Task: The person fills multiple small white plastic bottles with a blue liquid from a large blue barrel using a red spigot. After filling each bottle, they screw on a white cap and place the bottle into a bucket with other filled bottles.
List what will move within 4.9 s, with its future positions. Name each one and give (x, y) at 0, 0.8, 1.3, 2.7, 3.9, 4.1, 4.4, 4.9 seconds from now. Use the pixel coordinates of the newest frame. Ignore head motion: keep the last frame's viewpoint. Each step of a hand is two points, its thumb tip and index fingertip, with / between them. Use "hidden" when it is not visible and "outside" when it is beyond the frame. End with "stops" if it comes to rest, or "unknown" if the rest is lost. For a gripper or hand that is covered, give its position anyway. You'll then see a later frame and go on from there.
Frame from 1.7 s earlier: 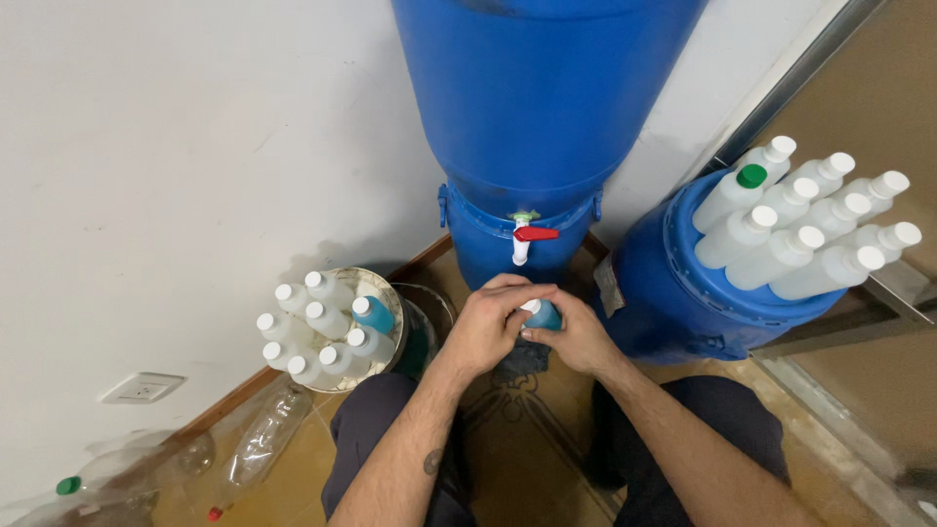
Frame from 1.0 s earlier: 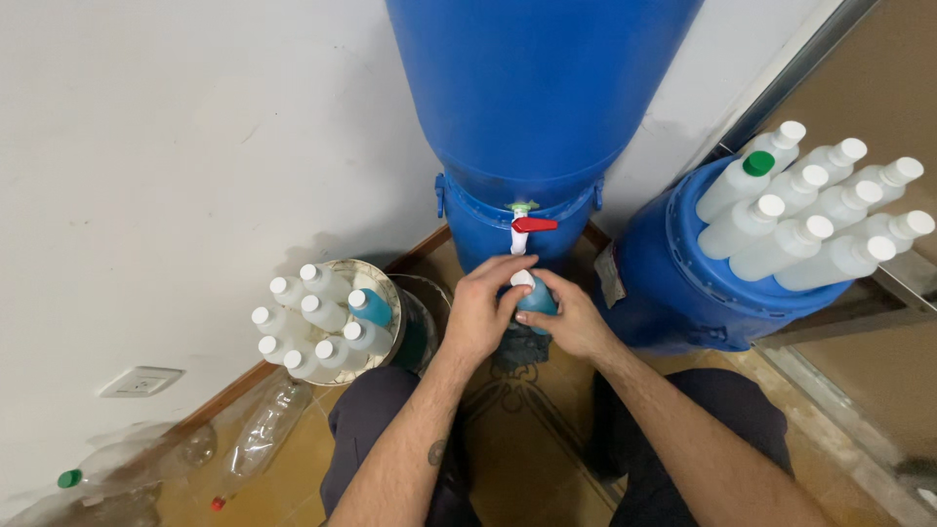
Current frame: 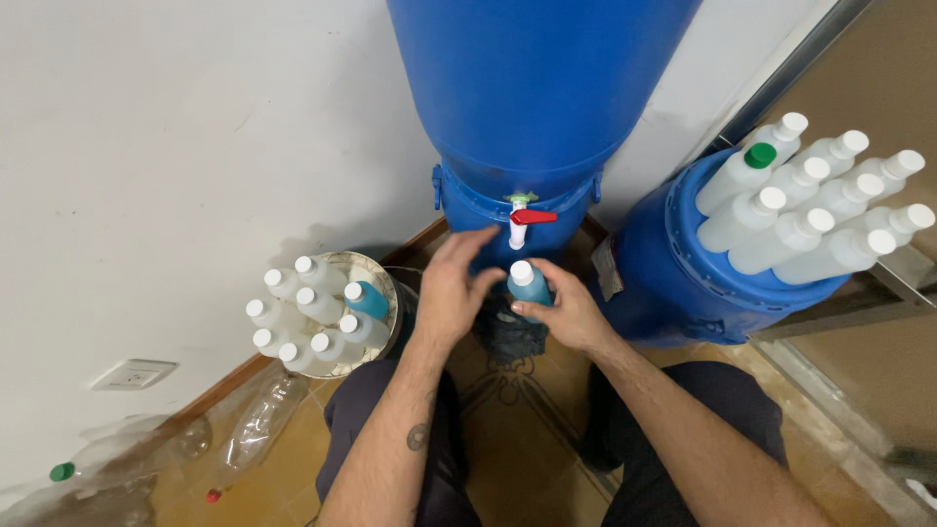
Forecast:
small white plastic bottle: (529, 287) (465, 284) (348, 264) (350, 274) stops
small white plastic bottle: (321, 275) (321, 275) (321, 275) (509, 292) (510, 295) (516, 278) (514, 266) (516, 261)
left hand: (517, 284)/(506, 240) (473, 282)/(468, 258) (348, 265)/(349, 244) (477, 275)/(473, 254) (456, 258)/(472, 250) (489, 290)/(494, 282) (518, 284)/(501, 271) (526, 284)/(504, 260)
right hand: (507, 312)/(514, 264) (502, 331)/(504, 274) (528, 363)/(514, 329) (514, 327)/(514, 265) (496, 313)/(514, 288) (497, 291)/(514, 262) (497, 270)/(518, 242) (522, 233)/(542, 232)

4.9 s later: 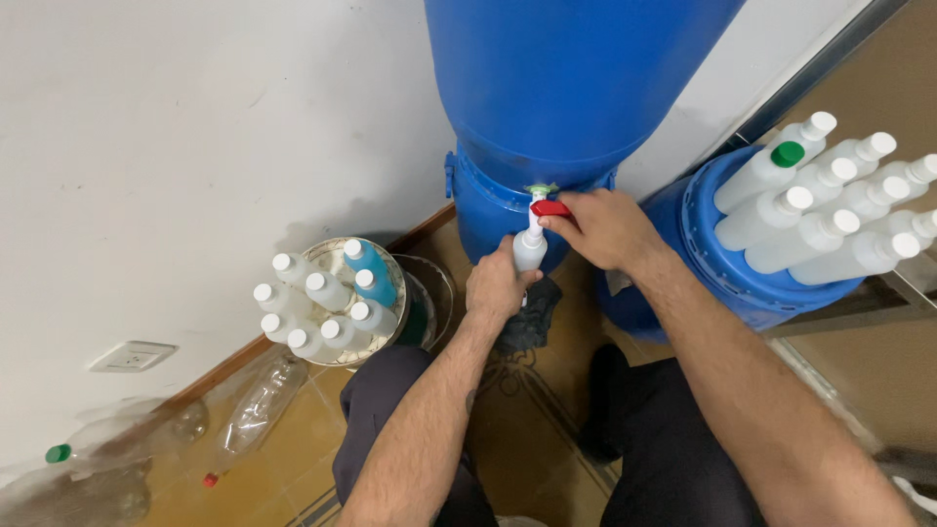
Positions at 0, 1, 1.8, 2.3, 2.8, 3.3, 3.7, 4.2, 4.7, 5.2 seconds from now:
right hand: (543, 222)/(562, 222) (566, 286)/(566, 279) (592, 217)/(537, 244) (593, 217)/(537, 244) (592, 216)/(538, 245) (590, 215)/(539, 245) (588, 215)/(539, 243) stops

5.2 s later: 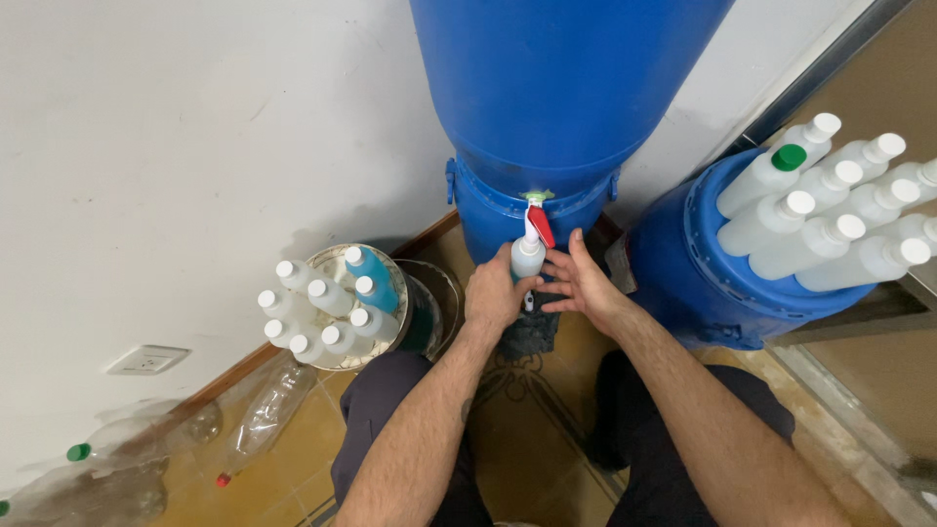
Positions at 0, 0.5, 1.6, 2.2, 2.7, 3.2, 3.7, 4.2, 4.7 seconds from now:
right hand: (578, 222)/(537, 249) (576, 224)/(538, 249) (572, 225)/(541, 247) (578, 217)/(548, 237) (574, 219)/(547, 235) (543, 251)/(545, 230) (534, 242)/(551, 246) (546, 244)/(566, 236) (560, 232)/(552, 207)

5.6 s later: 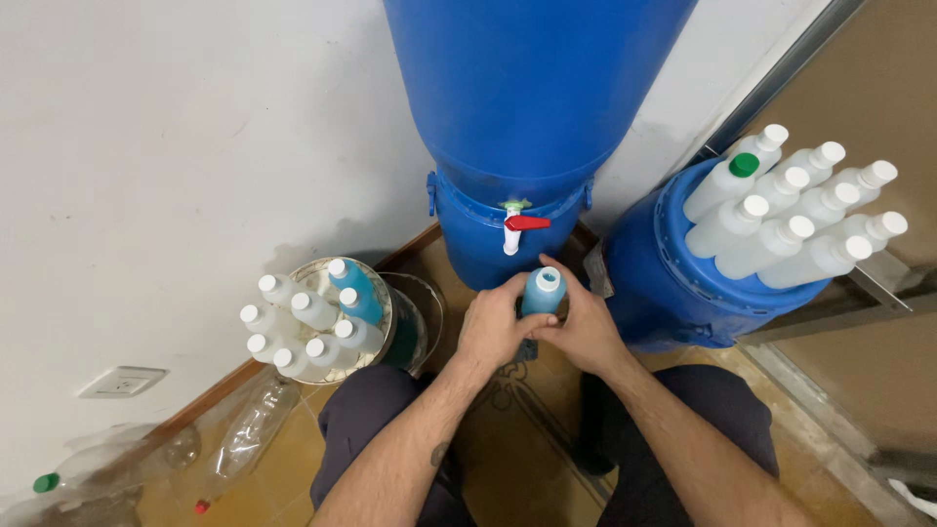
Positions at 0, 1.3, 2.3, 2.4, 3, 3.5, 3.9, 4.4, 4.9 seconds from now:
small white plastic bottle: (542, 294) (525, 299) (516, 300) (525, 295) (524, 305) (386, 246) (316, 262) (327, 270) (321, 266)
left hand: (553, 320)/(541, 284) (531, 289)/(529, 261) (532, 301)/(536, 253) (512, 280)/(512, 235) (535, 297)/(537, 279) (390, 248)/(379, 222) (306, 252)/(308, 233) (321, 267)/(322, 248) (278, 288)/(291, 260)
right hand: (524, 332)/(539, 257) (513, 327)/(518, 283) (509, 333)/(512, 278) (509, 324)/(519, 276) (517, 339)/(515, 286) (523, 344)/(517, 318) (527, 355)/(521, 333) stops

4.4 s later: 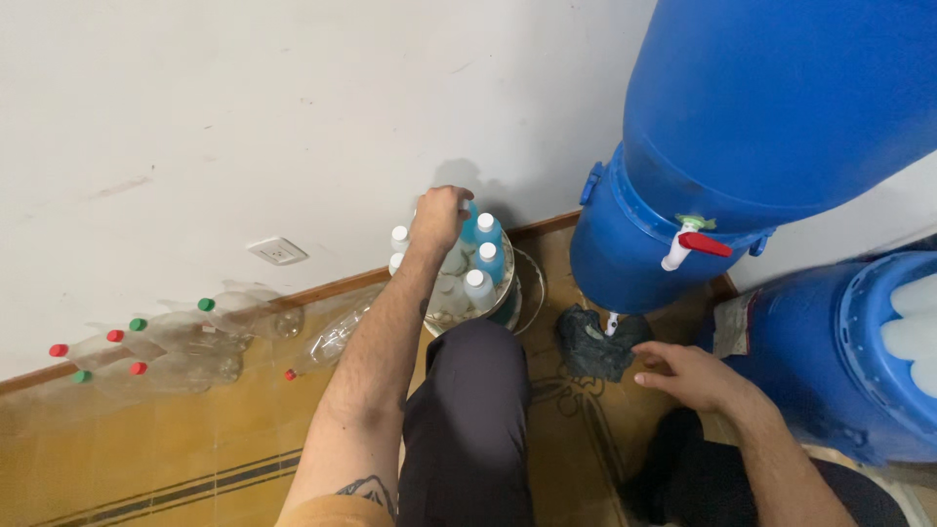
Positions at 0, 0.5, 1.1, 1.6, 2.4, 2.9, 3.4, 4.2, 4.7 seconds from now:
small white plastic bottle: (429, 221) (427, 221) (478, 177) (667, 319) (648, 304) (646, 292) (658, 276) stops
left hand: (463, 216)/(470, 199) (421, 221)/(440, 201) (475, 175)/(491, 152) (674, 287)/(652, 290) (649, 270)/(654, 263) (604, 305)/(596, 303) (660, 302)/(646, 271) stops
right hand: (635, 377)/(633, 352) (637, 377)/(637, 351) (638, 349)/(643, 315) (648, 335)/(658, 326) (627, 321)/(647, 299) (631, 297)/(648, 279) (701, 250)/(724, 230) (677, 258)/(699, 286) (689, 262)/(698, 281)

